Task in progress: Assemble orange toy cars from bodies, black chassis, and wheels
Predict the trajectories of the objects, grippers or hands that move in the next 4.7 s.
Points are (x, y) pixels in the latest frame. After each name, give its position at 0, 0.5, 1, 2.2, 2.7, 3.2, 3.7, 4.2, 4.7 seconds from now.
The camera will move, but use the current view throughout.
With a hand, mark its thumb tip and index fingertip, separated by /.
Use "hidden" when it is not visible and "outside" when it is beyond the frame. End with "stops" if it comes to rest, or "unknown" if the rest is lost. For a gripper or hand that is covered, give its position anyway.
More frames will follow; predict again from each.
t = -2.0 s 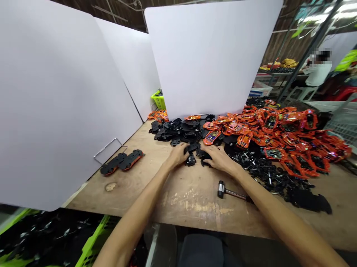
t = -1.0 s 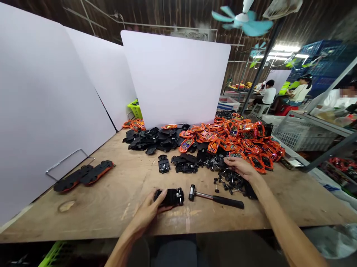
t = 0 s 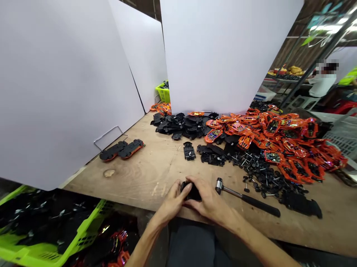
black car chassis: (191, 191) (194, 189) (193, 202) (189, 205) (217, 206) (224, 206) (222, 207) (222, 202) (205, 192)
orange car body: (214, 135) (211, 130) (194, 176) (189, 196) (216, 210) (220, 209) (217, 210) (218, 205) (204, 196)
left hand: (191, 184)/(187, 184) (190, 182)/(185, 184) (192, 194)/(188, 193) (189, 192)/(185, 194) (217, 214)/(215, 206) (225, 218)/(219, 211) (224, 213)/(215, 208) (220, 207)/(216, 205) (206, 197)/(201, 192)
right hand: (187, 203)/(187, 176) (214, 133)/(210, 133) (193, 175)/(192, 169) (188, 215)/(189, 190) (225, 209)/(221, 202) (224, 206)/(221, 202) (223, 204)/(221, 202) (225, 206)/(226, 199) (214, 201)/(211, 192)

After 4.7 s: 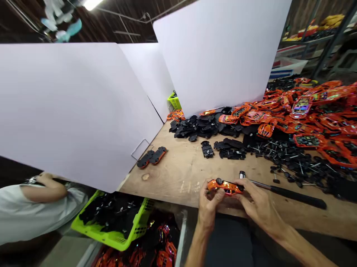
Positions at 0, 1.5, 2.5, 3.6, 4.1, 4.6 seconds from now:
black-handled mallet: (276, 190) (268, 196) (279, 200) (275, 186) stops
black car chassis: (225, 184) (231, 220) (229, 218) (219, 197) (170, 154) (169, 148)
orange car body: (225, 188) (231, 231) (227, 233) (219, 192) (172, 158) (172, 153)
left hand: (224, 188)/(221, 185) (230, 219)/(239, 215) (229, 216)/(238, 213) (231, 198)/(224, 187) (175, 158)/(170, 153) (213, 143)/(205, 139)
right hand: (235, 192)/(231, 184) (259, 195)/(248, 188) (264, 198)/(248, 192) (237, 194)/(234, 177) (241, 152)/(238, 145) (269, 152)/(269, 150)

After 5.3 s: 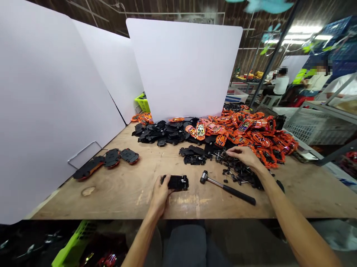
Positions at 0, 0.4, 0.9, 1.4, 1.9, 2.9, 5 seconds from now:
black car chassis: (175, 182) (179, 187) (179, 183) (178, 186) (177, 202) (177, 199) (183, 194)
orange car body: (201, 130) (201, 130) (201, 130) (200, 130) (177, 152) (194, 135) (239, 152)
orange car body: (192, 132) (192, 132) (192, 132) (192, 132) (177, 162) (191, 141) (223, 167)
left hand: (170, 174)/(170, 177) (176, 179)/(174, 183) (176, 178)/(172, 185) (174, 181)/(170, 188) (175, 193)/(168, 198) (176, 189)/(172, 193) (221, 184)/(201, 157)
right hand: (227, 150)/(227, 152) (178, 190)/(176, 189) (175, 197)/(172, 173) (198, 127)/(194, 128) (182, 168)/(175, 164) (192, 134)/(190, 136) (232, 176)/(241, 182)

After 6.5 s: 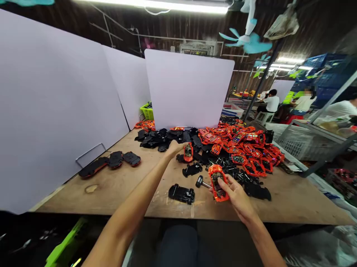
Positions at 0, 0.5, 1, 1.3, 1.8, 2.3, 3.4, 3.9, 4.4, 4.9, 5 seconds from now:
black-handled mallet: (209, 186) (209, 186) (209, 186) (209, 186) (209, 186) (209, 186) (209, 186) (209, 186) (209, 186) (219, 186) (219, 187)
black car chassis: (181, 194) (185, 193) (186, 194) (183, 198) (180, 199) (184, 187) (200, 194) (189, 187) (190, 193) (189, 209) (189, 213)
orange car body: (218, 182) (210, 203) (202, 190) (185, 193) (181, 195) (185, 192) (199, 198) (188, 192) (190, 196) (183, 207) (182, 210)
left hand: (190, 142)/(184, 144) (178, 191)/(170, 191) (184, 187)/(179, 190) (174, 181)/(178, 191) (179, 187)/(175, 193) (179, 190)/(175, 190) (200, 202)/(196, 196) (193, 191)/(188, 188) (189, 194)/(190, 195) (194, 218)/(193, 211) (193, 220)/(194, 214)
right hand: (220, 179)/(217, 176) (212, 211)/(207, 198) (202, 199)/(199, 185) (188, 202)/(183, 188) (185, 207)/(181, 190) (188, 197)/(188, 183) (201, 196)/(201, 190) (197, 193)/(191, 189) (194, 198)/(194, 193) (206, 185)/(205, 181) (209, 184)/(208, 181)

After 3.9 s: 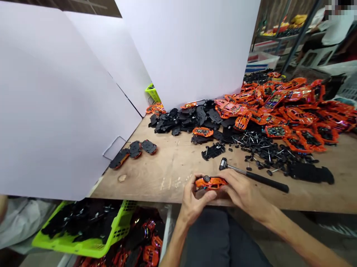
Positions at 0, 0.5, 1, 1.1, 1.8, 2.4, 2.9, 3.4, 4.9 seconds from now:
black-handled mallet: (250, 175) (250, 175) (251, 172) (250, 172) (243, 191) (253, 186) (243, 182) stops
black car chassis: (210, 179) (212, 183) (213, 205) (214, 209) (208, 208) (208, 206) (204, 199) (211, 191) (213, 214)
orange car body: (210, 183) (213, 185) (207, 201) (206, 204) (207, 222) (207, 220) (207, 194) (211, 186) (211, 211)
left hand: (216, 186)/(210, 179) (212, 185)/(213, 185) (221, 215)/(220, 205) (219, 217)/(221, 208) (210, 206)/(217, 201) (211, 205)/(217, 204) (212, 203)/(207, 186) (204, 191)/(203, 186) (204, 224)/(203, 205)
right hand: (222, 183)/(214, 179) (219, 187)/(218, 182) (232, 174)/(230, 167) (236, 171)/(235, 166) (242, 193)/(219, 189) (244, 186)/(227, 179) (221, 205)/(220, 191) (225, 187)/(222, 182) (216, 220)/(212, 190)

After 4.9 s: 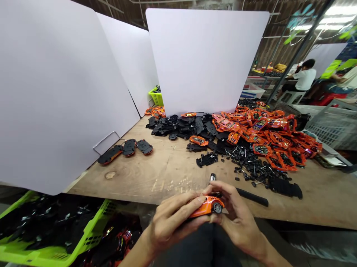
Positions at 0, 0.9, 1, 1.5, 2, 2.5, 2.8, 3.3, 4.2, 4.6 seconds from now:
black car chassis: (208, 210) (153, 150) (143, 141) (143, 133) stops
orange car body: (207, 205) (155, 153) hidden hidden hidden hidden hidden hidden hidden hidden
black car chassis: (196, 148) (196, 148) (196, 148) (196, 145) (191, 152) (193, 159) (193, 161) (190, 159) (191, 167) (176, 162)
assembled orange toy car: (129, 148) (129, 148) (126, 140) (126, 144) stops
metal axle with black wheels: hidden hidden hidden hidden hidden (206, 197) (206, 197) (186, 220) hidden hidden
left hand: (199, 218)/(201, 199) (151, 149)/(151, 152) (141, 141)/(138, 139) (191, 145)/(189, 141) (183, 141)/(185, 143) (193, 157)/(190, 153) (187, 157)/(183, 156) (181, 155)/(180, 154) (183, 157)/(183, 152) (173, 155)/(175, 155)
right hand: (211, 213)/(210, 187) (210, 166)/(209, 156) (209, 154)/(209, 146) (204, 150)/(202, 146) (189, 153)/(186, 145) (195, 157)/(192, 156) (196, 175)/(192, 162) (197, 233)/(179, 221) (187, 157)/(188, 156) (230, 154)/(233, 151)

